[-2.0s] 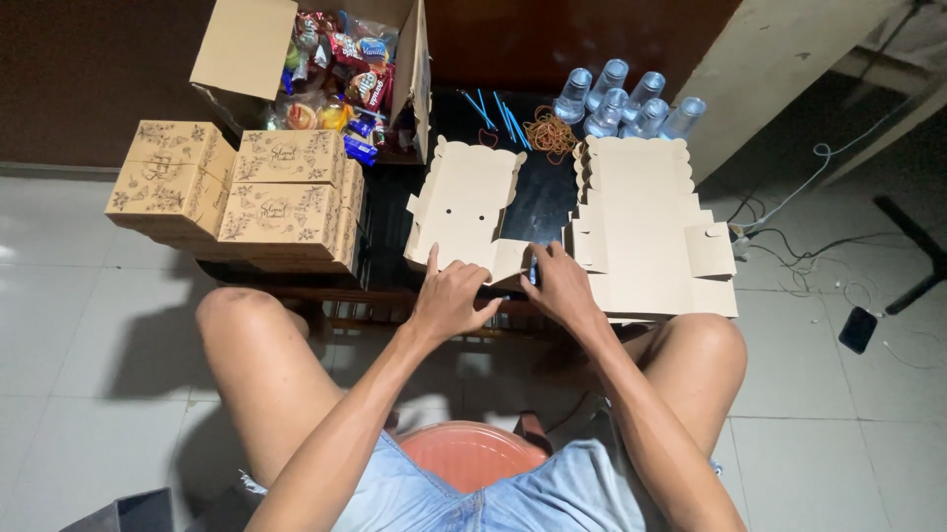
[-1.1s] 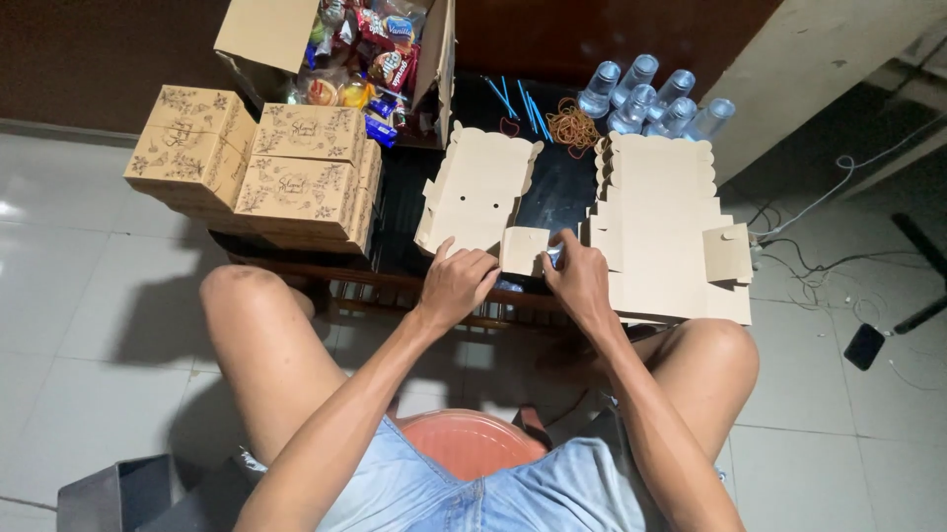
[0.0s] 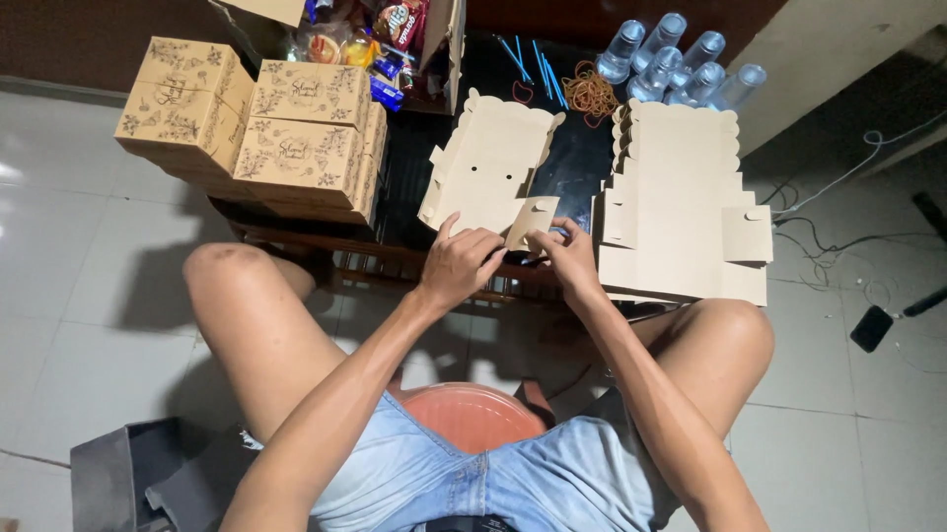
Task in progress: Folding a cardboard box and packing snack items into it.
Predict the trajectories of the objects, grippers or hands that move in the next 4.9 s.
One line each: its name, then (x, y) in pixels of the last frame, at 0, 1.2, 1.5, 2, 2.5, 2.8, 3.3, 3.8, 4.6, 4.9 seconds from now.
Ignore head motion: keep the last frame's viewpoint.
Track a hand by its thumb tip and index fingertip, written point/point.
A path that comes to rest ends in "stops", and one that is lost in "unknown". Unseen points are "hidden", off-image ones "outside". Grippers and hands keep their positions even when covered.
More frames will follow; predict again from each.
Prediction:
right hand: (530, 235)/(539, 227) (512, 244)/(524, 237) (511, 245)/(524, 240) (517, 245)/(527, 248) (516, 245)/(527, 244) (516, 245)/(527, 246) (515, 246)/(527, 246) (513, 243)/(525, 241) (522, 238)/(531, 237) (524, 241)/(527, 241)

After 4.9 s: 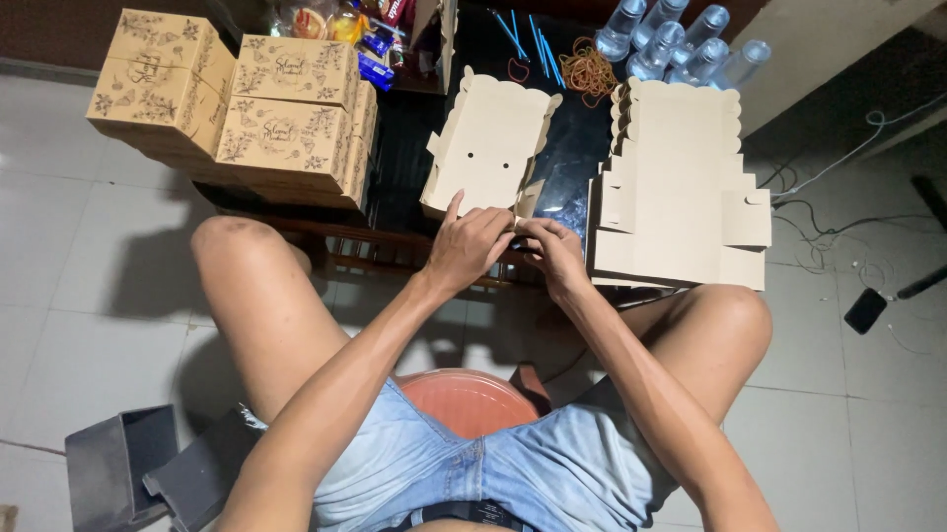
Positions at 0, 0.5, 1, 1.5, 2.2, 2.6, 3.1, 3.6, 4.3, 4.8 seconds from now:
left hand: (511, 236)/(513, 223) (511, 235)/(515, 225) (510, 234)/(514, 219) (510, 234)/(517, 219) (507, 236)/(519, 223) (503, 244)/(524, 225) (510, 244)/(517, 232) (508, 246)/(523, 230) (479, 190)/(468, 163) (474, 191)/(475, 170)
right hand: (519, 225)/(522, 226) (519, 226)/(521, 226) (520, 217)/(521, 224) (523, 218)/(522, 223) (522, 219)/(519, 222) (526, 213)/(526, 226) (522, 215)/(524, 233) (525, 213)/(537, 239) (529, 211)/(556, 194) (486, 257)/(494, 231)

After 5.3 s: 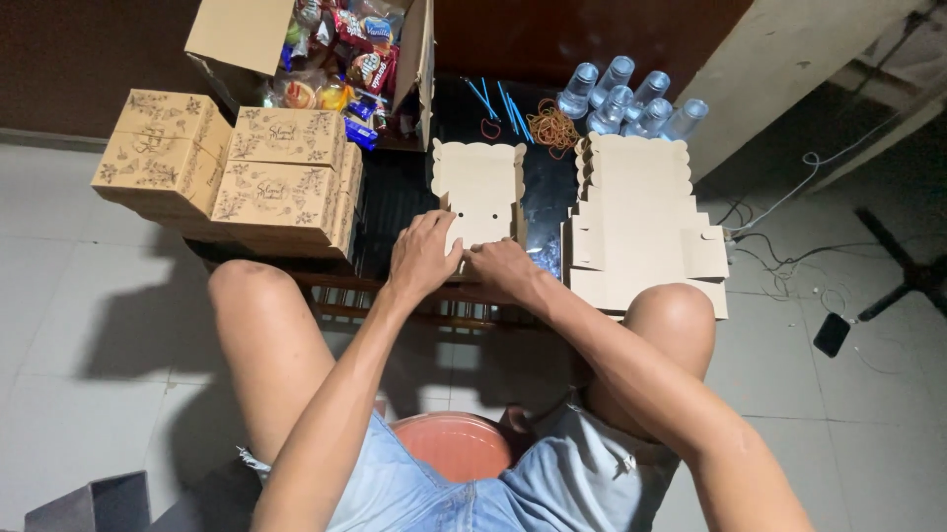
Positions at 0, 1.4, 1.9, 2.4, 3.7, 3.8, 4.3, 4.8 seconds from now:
plain scalloped cardboard box with two holes: (478, 216) (488, 236) (499, 229) (492, 221) (481, 223) (478, 225) (476, 219) (484, 226)
left hand: (459, 242)/(455, 218) (427, 261)/(437, 258) (453, 257)/(441, 235) (444, 249)/(442, 238) (441, 243)/(439, 240) (443, 244)/(440, 240) (435, 239)/(440, 245) (439, 247)/(441, 252)
right hand: (468, 289)/(471, 263) (422, 216)/(436, 210) (462, 215)/(459, 210) (465, 210)/(467, 194) (447, 244)/(449, 241) (444, 249)/(445, 237) (442, 245)/(446, 245) (452, 226)/(452, 215)

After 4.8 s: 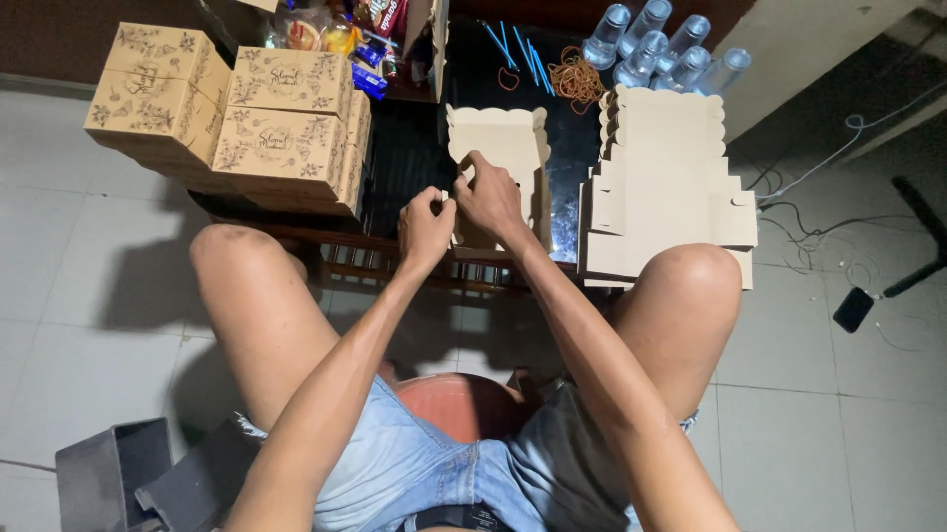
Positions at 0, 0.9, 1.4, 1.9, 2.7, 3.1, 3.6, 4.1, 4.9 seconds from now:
right hand: (463, 181)/(464, 170) (479, 180)/(478, 175) (466, 190)/(458, 183) (461, 202)/(454, 193) (454, 194)/(454, 194) (451, 196)/(453, 197) (452, 197)/(456, 196) stops

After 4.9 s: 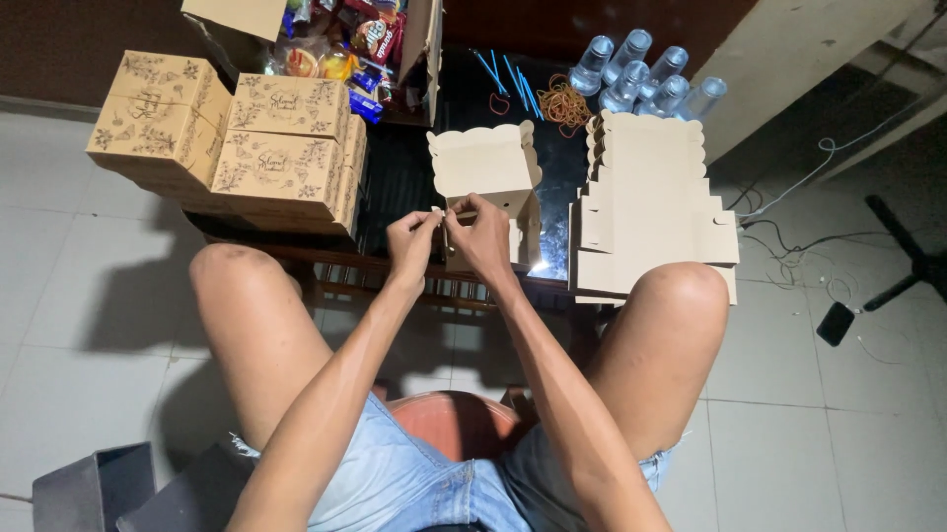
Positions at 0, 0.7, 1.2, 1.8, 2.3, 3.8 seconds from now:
plain scalloped cardboard box with two holes: (487, 197) (488, 196) (489, 195) (490, 195) (490, 196) (462, 201)
left hand: (440, 214)/(444, 219) (439, 214)/(442, 216) (438, 211)/(442, 217) (440, 210)/(441, 213) (447, 213)/(447, 211) (495, 273)/(502, 263)
right hand: (448, 213)/(450, 212) (449, 220)/(453, 218) (446, 212)/(449, 218) (449, 211)/(446, 212) (451, 214)/(448, 214) (512, 207)/(518, 207)

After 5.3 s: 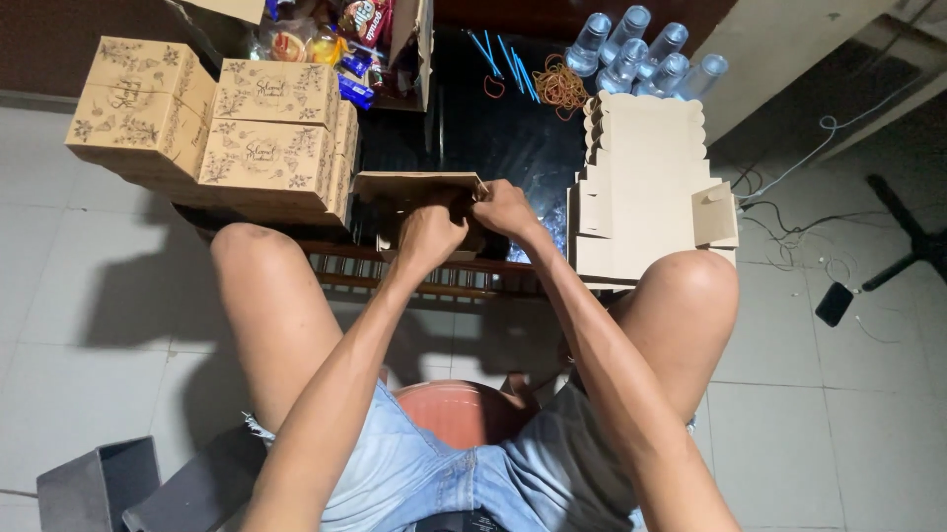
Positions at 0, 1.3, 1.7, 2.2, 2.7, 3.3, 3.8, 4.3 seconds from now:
plain scalloped cardboard box with two holes: (419, 213) (423, 197) (423, 185) (422, 188) (423, 189) (420, 189) (426, 187) (458, 189)
left hand: (467, 218)/(454, 235) (458, 206)/(454, 202) (459, 197)/(465, 200) (461, 197)/(465, 192) (462, 202)/(462, 197) (460, 205)/(462, 206) (453, 195)/(453, 193) (427, 175)/(383, 139)
right hand: (474, 210)/(471, 213) (471, 209)/(476, 200) (464, 203)/(476, 200) (472, 204)/(477, 203) (468, 201)/(471, 203) (471, 199)/(473, 202) (474, 204)/(477, 211) (506, 206)/(509, 207)

